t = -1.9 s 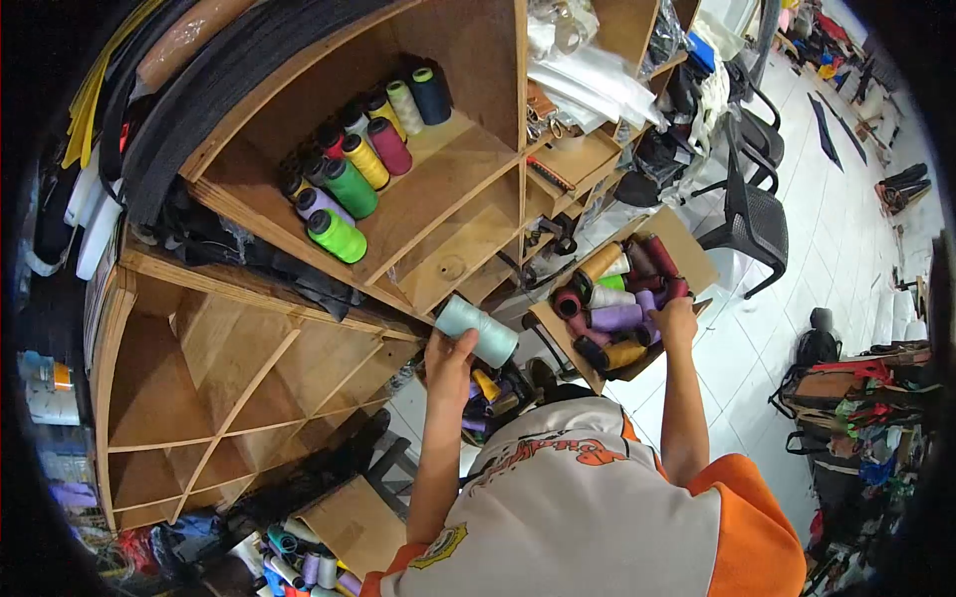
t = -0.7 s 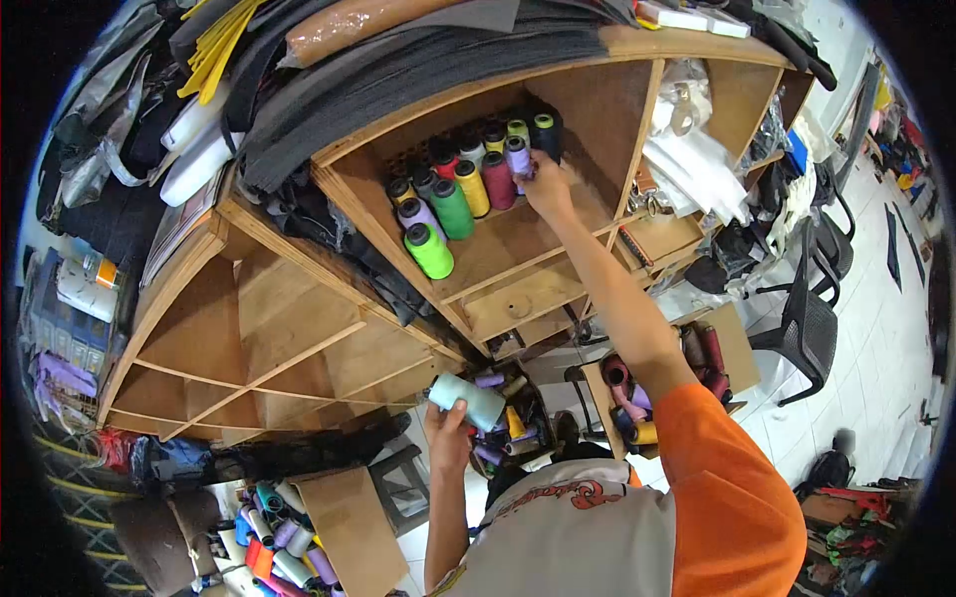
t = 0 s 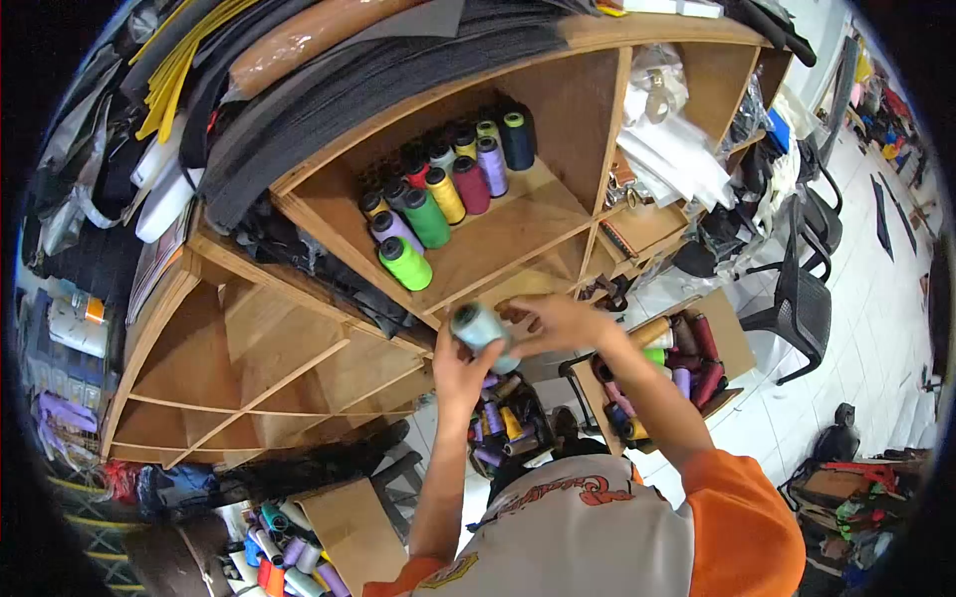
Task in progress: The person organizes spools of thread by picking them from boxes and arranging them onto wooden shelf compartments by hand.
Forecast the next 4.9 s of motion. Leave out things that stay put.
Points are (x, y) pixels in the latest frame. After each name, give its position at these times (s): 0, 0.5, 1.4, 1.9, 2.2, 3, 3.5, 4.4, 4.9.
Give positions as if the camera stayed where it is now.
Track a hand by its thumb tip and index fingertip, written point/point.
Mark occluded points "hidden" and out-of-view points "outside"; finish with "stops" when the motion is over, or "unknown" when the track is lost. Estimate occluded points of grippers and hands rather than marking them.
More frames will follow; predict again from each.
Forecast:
pale blue thread spool: (484, 336) (533, 165) (520, 161) stops
large lavender thread spool: (645, 391) (645, 391) (645, 391) (645, 391) (656, 389) (565, 371) (552, 381) (453, 426) (473, 440)
tan thread spool: (648, 333) (648, 333) (648, 333) (648, 333) (648, 333) (646, 336) (649, 341) (496, 386) (515, 410)
left hand: (503, 342)/(470, 310) (529, 341)/(472, 296) (561, 385)/(558, 366) (612, 384)/(614, 370) (611, 386)/(609, 373) (566, 384)/(562, 371) (567, 381)/(561, 366) (470, 426)/(462, 395) (475, 440)/(491, 407)
right hand: (516, 351)/(506, 310) (523, 189)/(540, 161) (647, 281)/(644, 284) (657, 401)/(660, 379) (664, 409)/(674, 362) (646, 328)/(646, 335) (650, 348)/(655, 341) (538, 394)/(537, 382) (565, 396)/(539, 366)

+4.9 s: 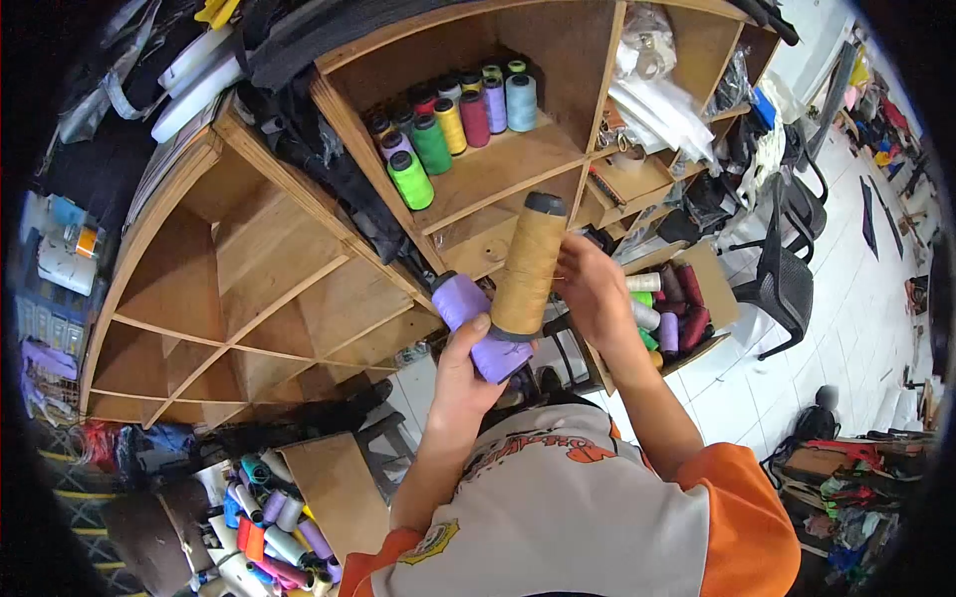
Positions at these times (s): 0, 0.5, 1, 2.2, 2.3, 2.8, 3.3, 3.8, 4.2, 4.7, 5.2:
large lavender thread spool: (480, 325) (501, 327) (497, 321) (481, 319) (484, 312) (513, 272) (453, 171) (442, 167) stops
tan thread spool: (529, 267) (544, 279) (549, 283) (547, 109) stops
light grey thread spool: (644, 315) (644, 315) (644, 315) (644, 315) (644, 315) (644, 315) (644, 315) (644, 315) (644, 315) (633, 311) (620, 296)
left hand: (484, 317)/(497, 293) (498, 320)/(523, 302) (502, 312)/(515, 298) (502, 309)/(492, 302) (511, 307)/(497, 297) (542, 294)/(503, 244) (503, 311)/(455, 270) (496, 327)/(452, 289) (519, 336)/(497, 304) (557, 329)/(548, 301) (609, 320)/(603, 275)
right hand: (576, 255)/(549, 234) (579, 269)/(541, 253) (580, 247)/(561, 220) (554, 85)/(556, 80) (539, 103)/(540, 87) (524, 258)/(512, 234) (458, 154)/(448, 133) (435, 155)/(425, 135) (539, 194)/(541, 186) (642, 321)/(648, 306) (638, 309)/(633, 277)

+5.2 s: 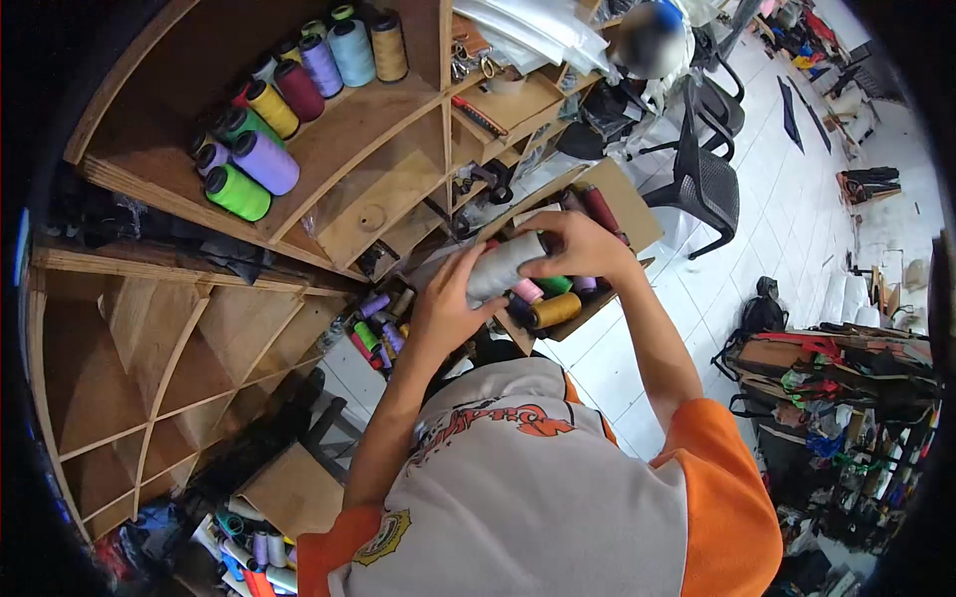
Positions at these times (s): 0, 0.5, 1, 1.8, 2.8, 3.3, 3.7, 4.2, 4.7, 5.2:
light grey thread spool: (503, 266) (406, 278) (370, 283) (338, 302) (337, 273) (313, 99) (318, 99) stops
medium lavender thread spool: (584, 282) (584, 282) (575, 263) (321, 120) (286, 126) stops
golden yellow thread spool: (554, 310) (554, 310) (554, 310) (554, 310) (554, 310) (554, 310) (554, 310) (554, 310) (537, 289) (453, 283)
left hand: (498, 294)/(478, 242) (425, 305)/(409, 285) (390, 303)/(383, 286) (360, 318)/(351, 305) (367, 294)/(334, 276) (386, 305)/(323, 280) (368, 319)/(314, 297) (422, 314)/(394, 283) (470, 308)/(459, 279) (461, 306)/(444, 274)
right hand: (530, 275)/(518, 234) (583, 270)/(594, 273) (579, 280)/(591, 278) (336, 117)/(337, 76) (348, 299)/(344, 261) (311, 120)/(323, 84) (314, 123)/(328, 81) (529, 296)/(533, 280) (535, 301)/(531, 273) (478, 277)/(476, 259)

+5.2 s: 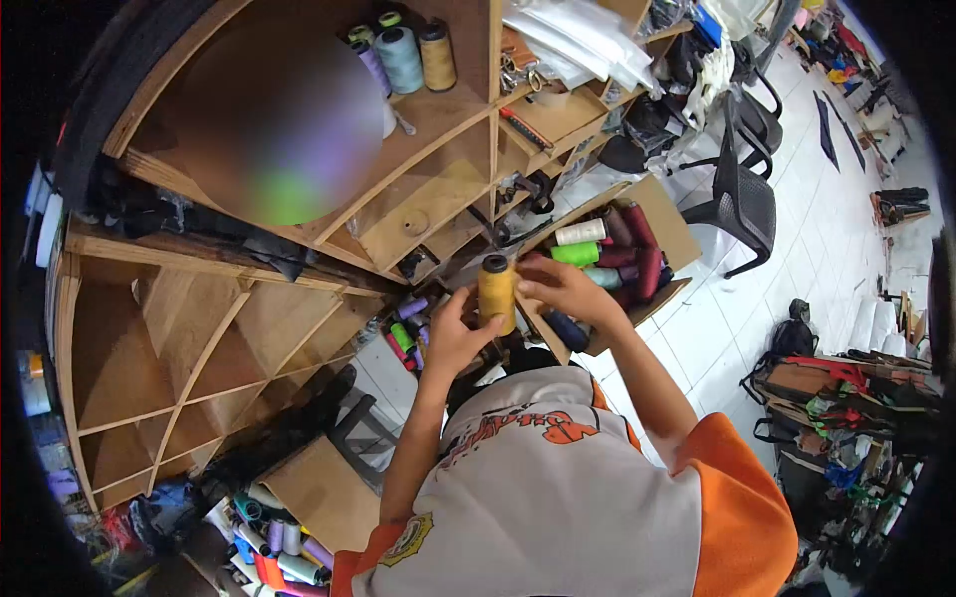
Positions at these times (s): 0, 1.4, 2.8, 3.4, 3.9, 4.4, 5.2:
golden yellow thread spool: (496, 294) (412, 322) (420, 77) stops
navy thread spool: (566, 330) (386, 75) stops
pink thread spool: (552, 296) (552, 296) (552, 296) (552, 296) (552, 296) (554, 291) (499, 287)
left hand: (503, 318)/(487, 285) (421, 337)/(407, 317) (429, 275)/(390, 246) (429, 300)/(403, 274) (469, 301)/(454, 279) (487, 297)/(476, 276) (486, 296)/(489, 285)
right hand: (521, 290)/(520, 271) (396, 94)/(405, 73) (424, 103)/(444, 78) (463, 121)/(474, 105) (553, 300)/(566, 298) (559, 299)/(569, 290) (542, 258)/(553, 259)

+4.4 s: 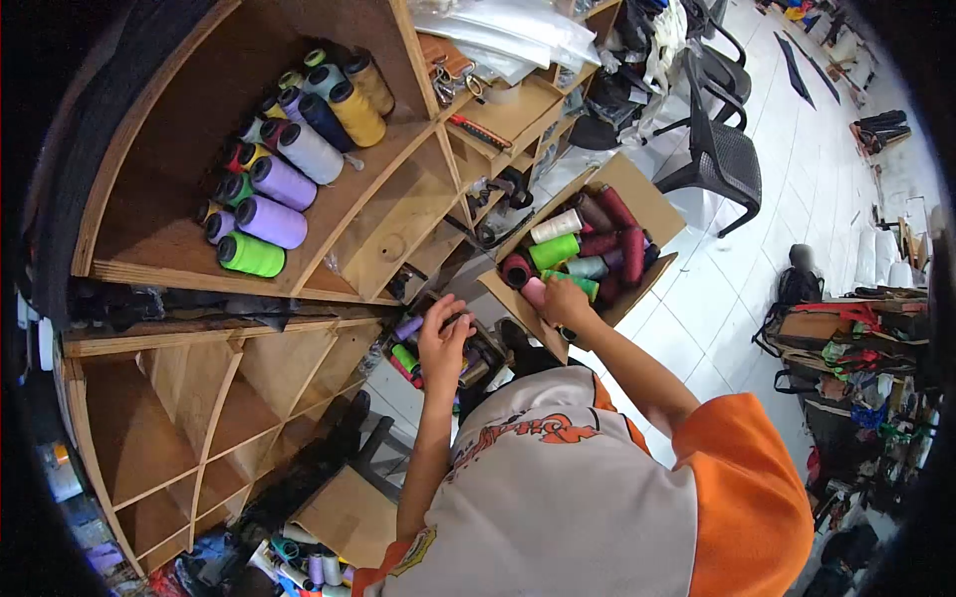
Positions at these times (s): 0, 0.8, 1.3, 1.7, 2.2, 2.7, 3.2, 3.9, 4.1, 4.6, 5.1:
pink thread spool: (535, 294) (467, 311) (406, 347) (397, 337) (399, 350) (388, 342) (391, 313) (351, 143) (347, 144) stops
crimson thread spool: (517, 273) (513, 272) (519, 272) (504, 219) (388, 106) stops
left hand: (465, 317)/(451, 297) (462, 317)/(465, 304) (408, 349)/(410, 339) (398, 344)/(403, 330) (402, 352)/(404, 340) (390, 349)/(392, 335) (402, 320)/(384, 300) (372, 152)/(332, 139) (364, 158)/(323, 149) (366, 168)/(328, 161) (426, 240)/(406, 220)
right hand: (545, 299)/(554, 287) (515, 266)/(528, 263) (507, 265)/(520, 267) (530, 231)/(515, 219) (385, 137)/(413, 103) (393, 132)/(422, 109) (397, 135)/(425, 112) (548, 238)/(552, 217) (555, 261)/(553, 239) (556, 252)/(550, 238) (544, 263)/(557, 230)

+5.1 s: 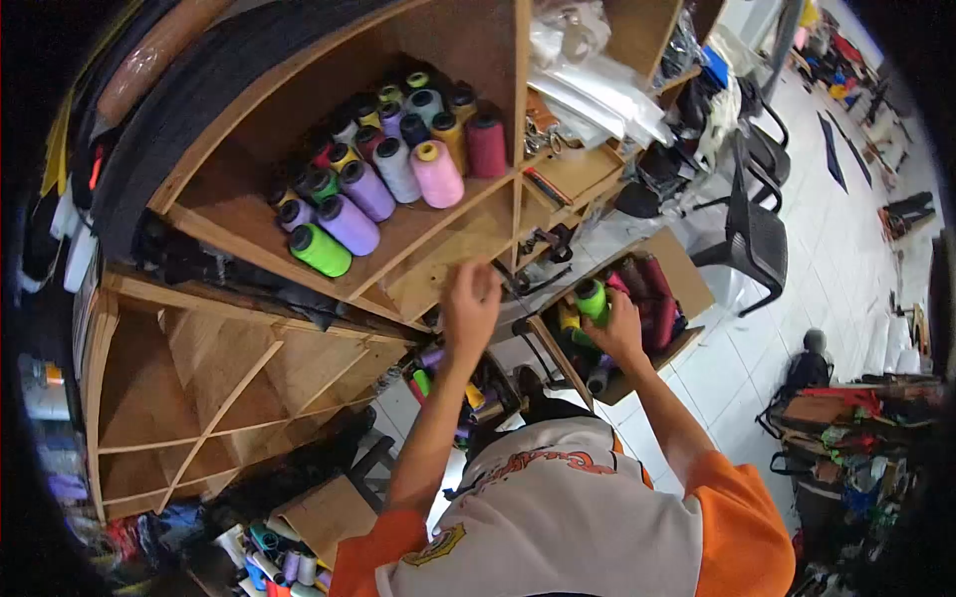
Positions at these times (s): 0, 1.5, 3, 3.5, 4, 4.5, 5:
lime green thread spool: (593, 301) (405, 203) stops
emerald green thread spool: (584, 339) (584, 339) (374, 228) stops
dusty purple thread spool: (600, 375) (600, 375) (600, 375) (582, 353) (560, 327) (509, 354) (366, 392)
left hand: (495, 278)/(480, 256) (417, 245)/(388, 232) (397, 251)/(370, 252) (449, 353)/(431, 348) (526, 372)/(533, 370) (511, 369)/(500, 353) (365, 414)/(368, 388)
right hand: (588, 319)/(605, 291) (595, 346)/(603, 337) (581, 333)/(591, 322) (595, 358)/(600, 347) (583, 351)/(588, 320) (535, 396)/(525, 379) (601, 339)/(598, 319)

